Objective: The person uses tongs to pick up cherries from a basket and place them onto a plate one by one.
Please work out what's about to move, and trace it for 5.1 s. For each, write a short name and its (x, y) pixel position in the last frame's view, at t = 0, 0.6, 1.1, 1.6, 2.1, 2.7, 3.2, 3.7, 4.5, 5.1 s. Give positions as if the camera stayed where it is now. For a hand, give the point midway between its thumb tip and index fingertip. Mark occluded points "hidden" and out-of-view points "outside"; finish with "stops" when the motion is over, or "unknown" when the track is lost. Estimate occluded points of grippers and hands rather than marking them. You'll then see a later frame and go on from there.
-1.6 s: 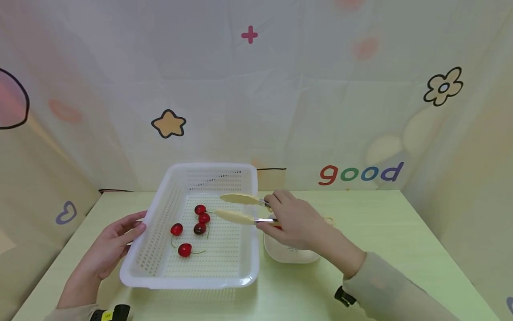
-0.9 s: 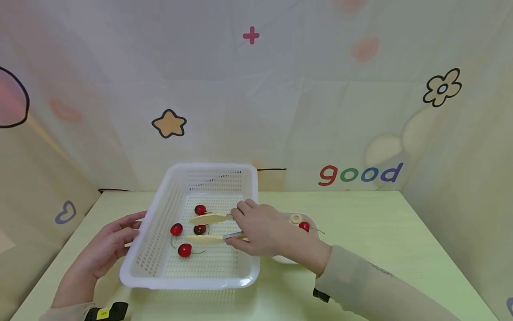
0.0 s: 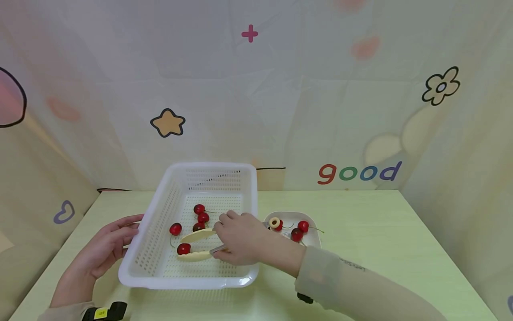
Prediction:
cream-tipped metal tongs: (216, 241) (215, 242) (214, 243) (213, 242) (215, 234) (237, 220) (269, 204) (294, 213) (317, 223) (322, 228)
red cherry: (184, 250) (184, 250) (182, 253) (178, 248) (177, 236) (194, 218) (230, 192) (257, 199) (282, 209) (289, 218)
right hand: (225, 238) (223, 239) (223, 242) (222, 239) (225, 232) (244, 219) (274, 205) (296, 214) (317, 223) (323, 227)

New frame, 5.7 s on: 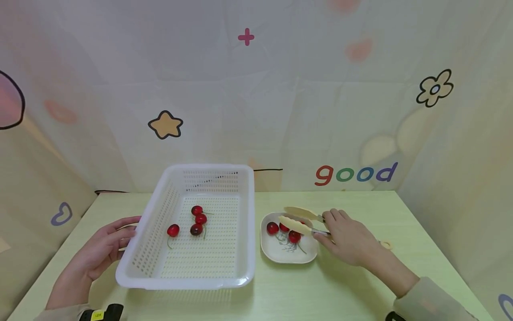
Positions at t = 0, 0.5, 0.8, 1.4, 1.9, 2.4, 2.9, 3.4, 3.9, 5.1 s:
cream-tipped metal tongs: (317, 226) (315, 220) (309, 212) (297, 202) (276, 204) (265, 201) (249, 204) (236, 207) (227, 219) (219, 225)
right hand: (318, 225) (314, 219) (309, 212) (298, 203) (280, 204) (269, 201) (254, 204) (241, 208) (230, 218) (226, 225)

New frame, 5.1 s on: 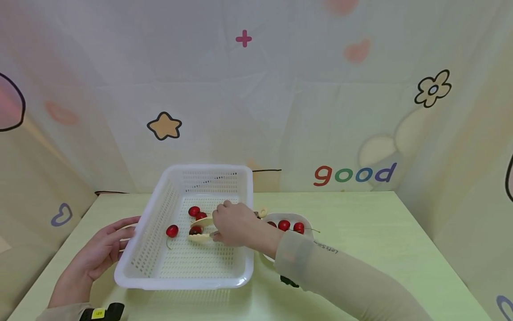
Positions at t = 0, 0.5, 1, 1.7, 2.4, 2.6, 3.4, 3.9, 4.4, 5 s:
cream-tipped metal tongs: (218, 226) (218, 226) (220, 223) (223, 219) (234, 218) (242, 217) (286, 213) (303, 227) (309, 238) (310, 241)
dark red cherry: (196, 231) (197, 229) (196, 226) (196, 218) (204, 214) (210, 212) (253, 199) (270, 213) (279, 226) (281, 239)
right hand: (224, 226) (225, 226) (227, 223) (230, 217) (241, 217) (249, 217) (287, 214) (301, 225) (309, 237) (308, 238)

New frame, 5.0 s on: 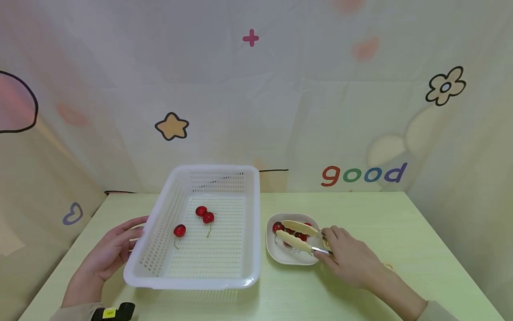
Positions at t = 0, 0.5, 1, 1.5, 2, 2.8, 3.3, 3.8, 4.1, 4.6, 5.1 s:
cream-tipped metal tongs: (317, 243) (317, 242) (318, 236) (317, 229) (312, 218) (290, 205) (267, 200) (248, 199) (240, 203) (232, 208) (230, 211)
right hand: (316, 240) (316, 237) (315, 229) (314, 222) (309, 212) (289, 202) (267, 198) (249, 197) (241, 200) (234, 206) (233, 209)

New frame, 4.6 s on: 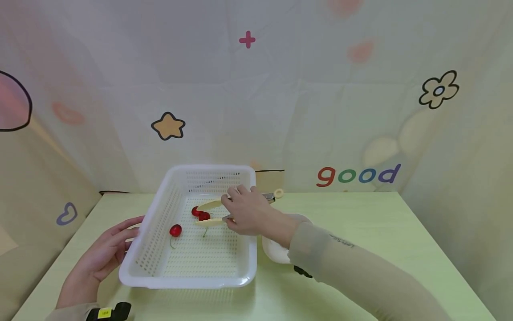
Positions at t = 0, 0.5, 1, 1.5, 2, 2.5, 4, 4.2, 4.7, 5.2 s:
cream-tipped metal tongs: (228, 209) (226, 211) (226, 213) (225, 213) (224, 212) (226, 211) (290, 217) (301, 223) (310, 235) (307, 241)
red cherry: (204, 217) (204, 217) (203, 220) (202, 220) (195, 216) (193, 213) (252, 206) (263, 211) (274, 224) (274, 236)
right hand: (230, 206) (229, 209) (230, 212) (229, 211) (228, 209) (231, 209) (291, 214) (300, 218) (307, 230) (305, 235)

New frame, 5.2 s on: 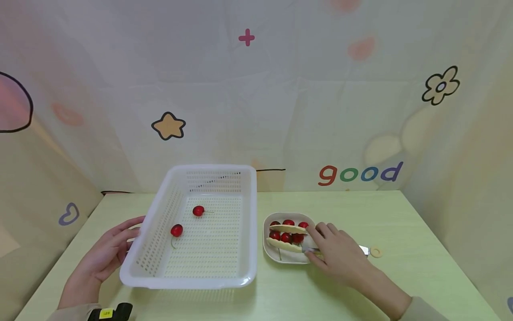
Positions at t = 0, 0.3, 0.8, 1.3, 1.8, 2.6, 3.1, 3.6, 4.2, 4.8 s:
cream-tipped metal tongs: (309, 241) (309, 240) (310, 235) (310, 229) (308, 223) (302, 209) (287, 202) (273, 197) (246, 190) (233, 190)
right hand: (306, 235) (306, 233) (307, 229) (307, 224) (306, 218) (300, 206) (287, 199) (274, 193) (248, 189) (233, 190)

